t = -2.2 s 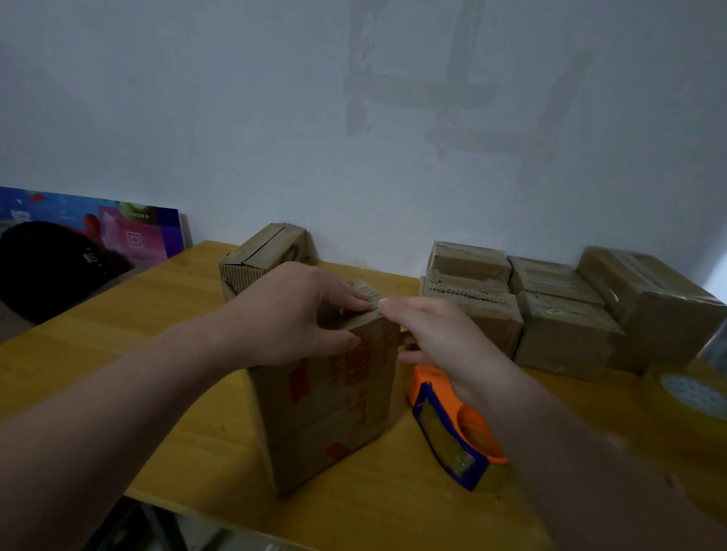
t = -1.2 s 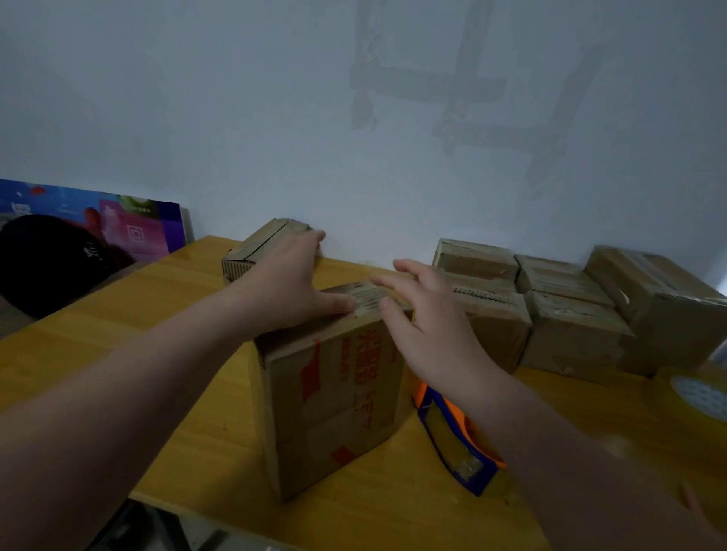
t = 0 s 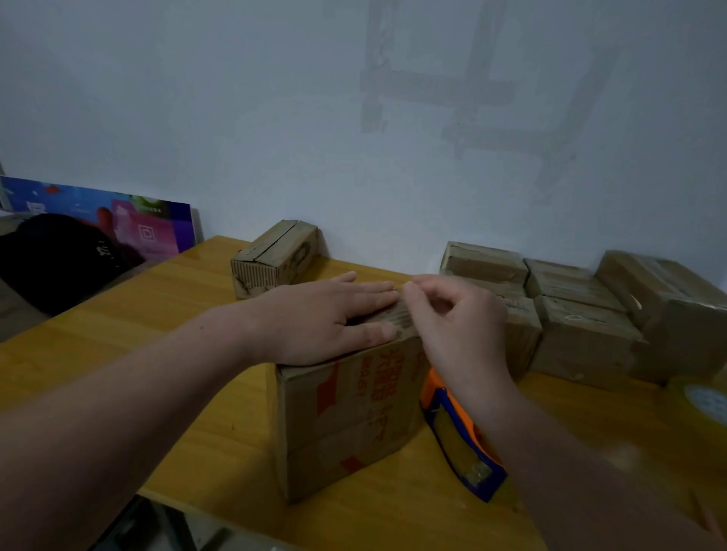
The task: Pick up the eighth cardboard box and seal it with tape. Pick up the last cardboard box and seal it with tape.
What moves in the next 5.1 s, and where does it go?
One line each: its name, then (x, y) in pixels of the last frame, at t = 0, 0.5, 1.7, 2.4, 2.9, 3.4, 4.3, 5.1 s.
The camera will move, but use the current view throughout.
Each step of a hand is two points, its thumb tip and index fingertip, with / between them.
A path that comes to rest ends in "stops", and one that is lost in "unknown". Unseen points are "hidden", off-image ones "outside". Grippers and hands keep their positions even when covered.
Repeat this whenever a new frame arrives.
narrow cardboard box with red print: (350, 398) (350, 401) (344, 405) (346, 410) (349, 405) (366, 268) (420, 265) (412, 265)
left hand: (398, 331)/(408, 288) (400, 333)/(398, 314) (401, 342)/(394, 318) (395, 352)/(382, 286) (391, 337)/(378, 280) (360, 240)/(323, 216) (410, 277)/(406, 242) (285, 273)/(265, 255)
right hand: (411, 278)/(402, 287) (384, 283)/(405, 299) (377, 394)/(382, 271) (377, 416)/(373, 285) (405, 381)/(390, 306) (442, 304)/(441, 273) (453, 319)/(450, 280) (364, 299)/(377, 272)

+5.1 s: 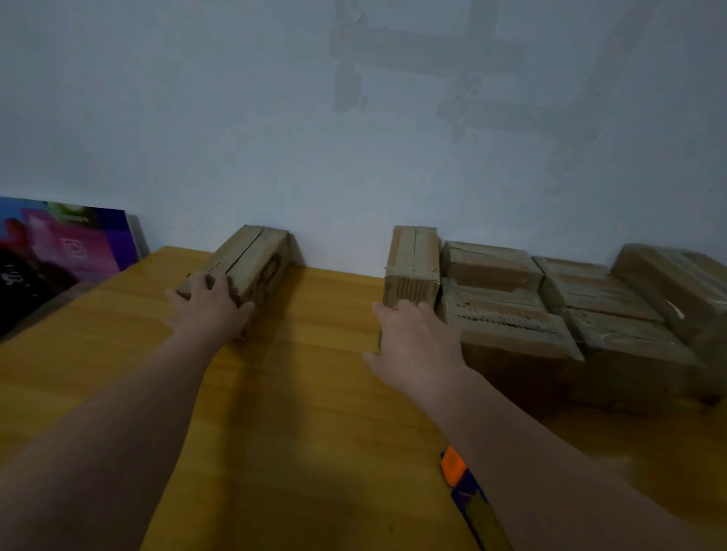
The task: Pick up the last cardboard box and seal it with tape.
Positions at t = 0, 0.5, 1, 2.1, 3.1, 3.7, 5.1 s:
long cardboard box with black drawing: (244, 270) (250, 315) (281, 456) outside outside stops
orange and blue tape dispenser: (469, 494) (469, 494) (479, 474) (464, 387) (488, 414) (491, 436) (526, 438)
left hand: (251, 301)/(223, 278) (281, 345)/(247, 317) (351, 484)/(315, 430) (371, 458)/(347, 396) (391, 435)/(398, 463) (371, 453)/(382, 470) (336, 431)/(333, 470)
right hand: (360, 343)/(373, 301) (366, 390)/(383, 359) (481, 512)/(494, 472) (515, 430)/(528, 375) (550, 490)/(536, 415) outside/(516, 443) (581, 509)/(536, 426)

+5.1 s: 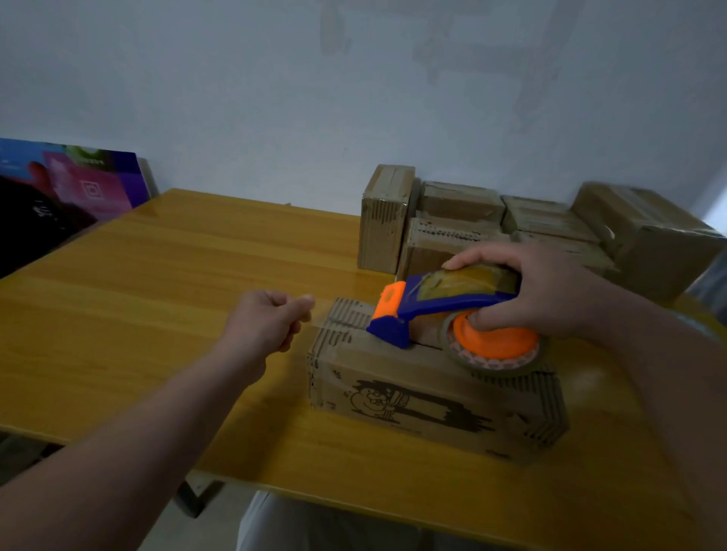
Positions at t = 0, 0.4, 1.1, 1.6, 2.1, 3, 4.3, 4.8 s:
long cardboard box with black drawing: (432, 383) (432, 383) (440, 388) (450, 395) (423, 376) (391, 358) (339, 323) (352, 329)
orange and blue tape dispenser: (460, 315) (455, 322) (455, 323) (479, 329) (510, 337) (460, 317) (443, 331) (509, 360)
left hand: (310, 295)/(306, 319) (323, 316)/(325, 348) (377, 351)/(328, 287) (393, 382)/(366, 299) (357, 356)/(355, 281) (389, 362)/(394, 301) (373, 356)/(384, 292) (371, 357)/(383, 292)
right hand: (463, 315)/(438, 263) (455, 322)/(430, 275) (453, 320)/(431, 271) (495, 332)/(465, 275) (517, 338)/(491, 280) (447, 313)/(444, 256) (443, 346)/(441, 293) (518, 387)/(503, 321)

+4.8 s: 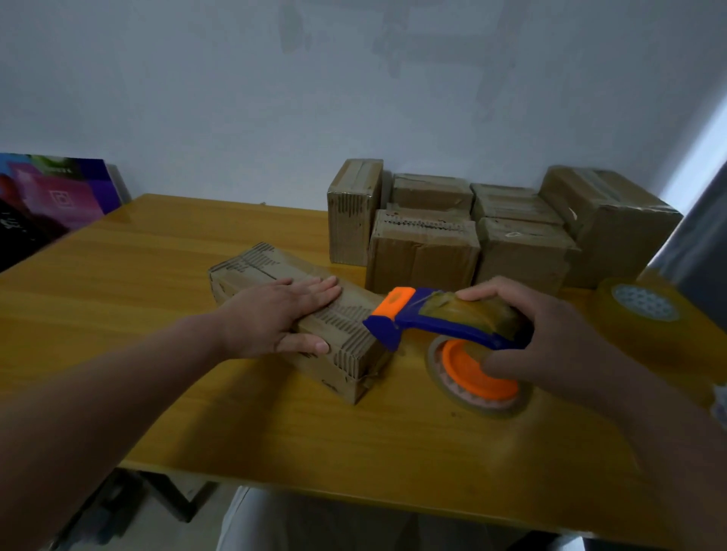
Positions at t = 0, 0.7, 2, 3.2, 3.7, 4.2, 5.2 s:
long cardboard box with black drawing: (304, 318) (279, 299) (280, 296) (289, 311) (293, 307) (305, 304) (296, 308)
orange and blue tape dispenser: (457, 339) (399, 329) (409, 339) (410, 344) (420, 344) (414, 313) (391, 322)
left hand: (329, 345)/(344, 282) (333, 344)/(352, 286) (332, 341)/(355, 287) (336, 341)/(341, 289) (322, 360)/(342, 291) (287, 353)/(331, 300) (234, 284)/(231, 293)
right hand: (466, 364)/(449, 302) (406, 350)/(401, 298) (403, 325)/(397, 305) (411, 355)/(416, 305) (426, 351)/(442, 331) (415, 339)/(419, 296) (397, 342)/(394, 282)

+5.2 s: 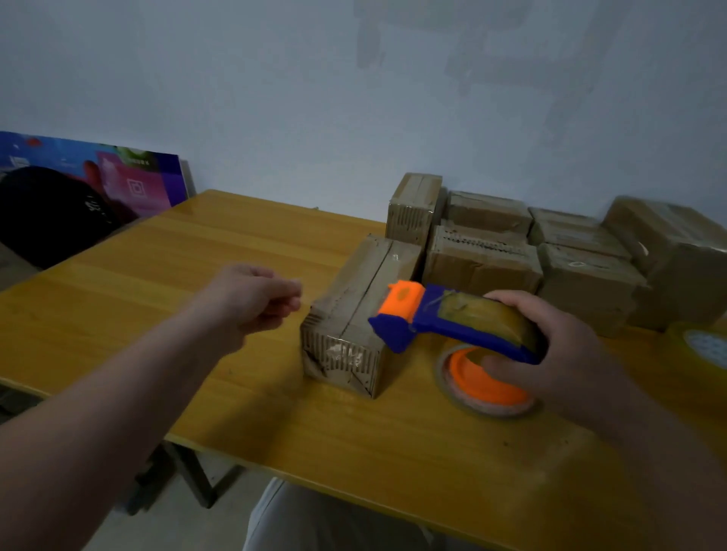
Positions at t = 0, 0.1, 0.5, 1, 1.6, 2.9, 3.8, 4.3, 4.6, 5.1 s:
long cardboard box with black drawing: (359, 315) (359, 315) (359, 315) (359, 315) (359, 315) (376, 304) (374, 308) (373, 312) (373, 298) (381, 281)
orange and blue tape dispenser: (466, 341) (470, 349) (455, 358) (451, 360) (446, 366) (473, 373) (469, 400) (480, 398) (494, 338) (507, 364)
left hand: (306, 285)/(304, 293) (295, 291)/(291, 303) (297, 304)/(280, 327) (295, 308)/(280, 334) (299, 326)/(294, 354) (375, 384)/(392, 306) (369, 355)/(395, 301) (353, 350)/(385, 316) (361, 285)/(371, 285) (413, 154)/(425, 161)
right hand: (467, 362)/(476, 302) (474, 371)/(480, 311) (461, 381)/(459, 317) (457, 384)/(451, 313) (453, 388)/(456, 323) (479, 407)/(473, 321) (470, 388)/(444, 351) (466, 384)/(465, 341) (505, 333)/(505, 294) (411, 317)/(454, 186)

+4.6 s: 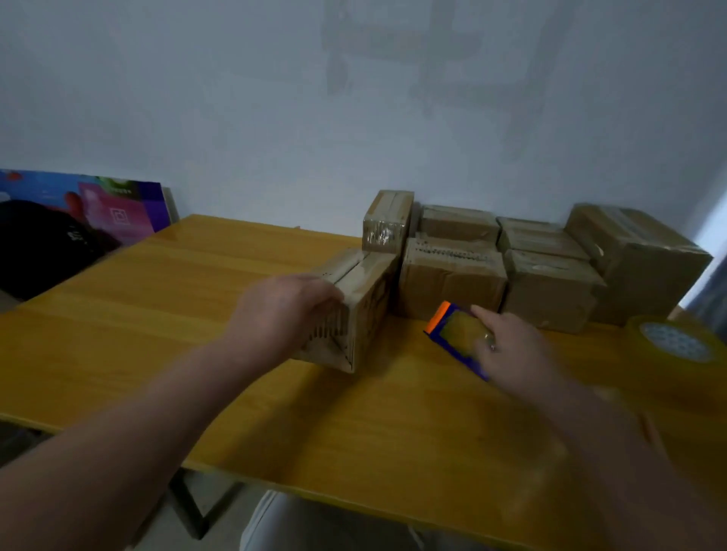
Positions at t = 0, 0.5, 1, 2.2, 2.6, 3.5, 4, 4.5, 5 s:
long cardboard box with black drawing: (346, 308) (351, 292) (376, 319) (389, 318) (379, 299) (347, 329) (350, 364) (357, 344) (358, 349)
orange and blue tape dispenser: (460, 339) (454, 360) stops
left hand: (333, 296)/(343, 295) (369, 176)/(382, 182) (406, 219)/(406, 194) (381, 180)/(377, 158) (374, 199)/(388, 178) (320, 270)/(321, 283) (331, 340)/(347, 334) (316, 319)/(343, 342) (321, 319)/(344, 345)
right hand: (471, 334)/(471, 298) (373, 320)/(409, 203) (365, 252)/(441, 190) (436, 196)/(422, 236) (437, 184)/(399, 207) (366, 274)/(345, 274) (334, 385)/(320, 328) (326, 465)/(296, 375) (347, 479)/(297, 391)

